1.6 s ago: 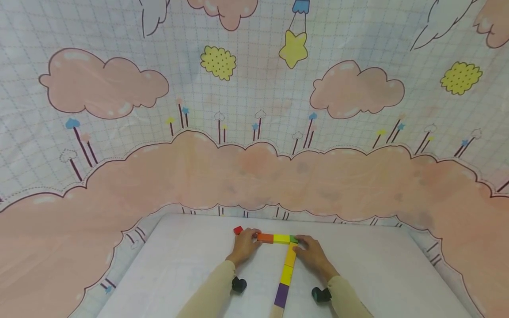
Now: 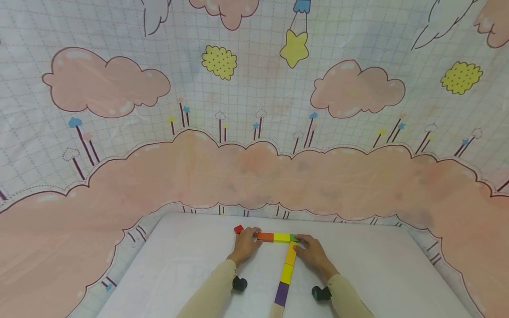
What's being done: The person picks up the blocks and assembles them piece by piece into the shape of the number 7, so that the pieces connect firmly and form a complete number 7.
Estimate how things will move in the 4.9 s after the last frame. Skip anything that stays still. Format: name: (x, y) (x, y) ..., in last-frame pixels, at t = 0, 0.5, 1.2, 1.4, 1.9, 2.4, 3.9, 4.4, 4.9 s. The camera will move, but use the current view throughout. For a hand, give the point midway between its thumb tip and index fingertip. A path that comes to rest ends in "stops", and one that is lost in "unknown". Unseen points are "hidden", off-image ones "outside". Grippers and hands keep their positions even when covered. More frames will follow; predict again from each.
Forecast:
small red block: (239, 230) (239, 230) (240, 230) (236, 227) (239, 230) (239, 229) (240, 231) (243, 234) (248, 235)
left hand: (257, 236) (253, 234) (244, 227) (238, 224) (234, 223) (234, 227) (235, 231) (239, 234) (244, 235)

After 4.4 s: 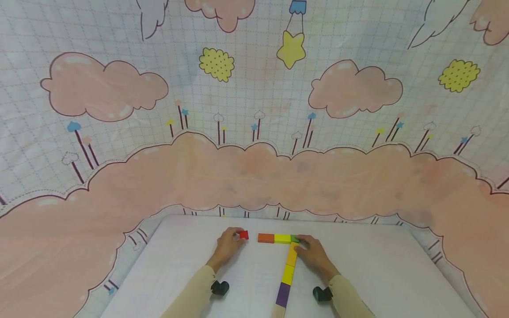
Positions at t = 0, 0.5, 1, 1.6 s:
left hand: (239, 235) (244, 236) (247, 236) (250, 237)

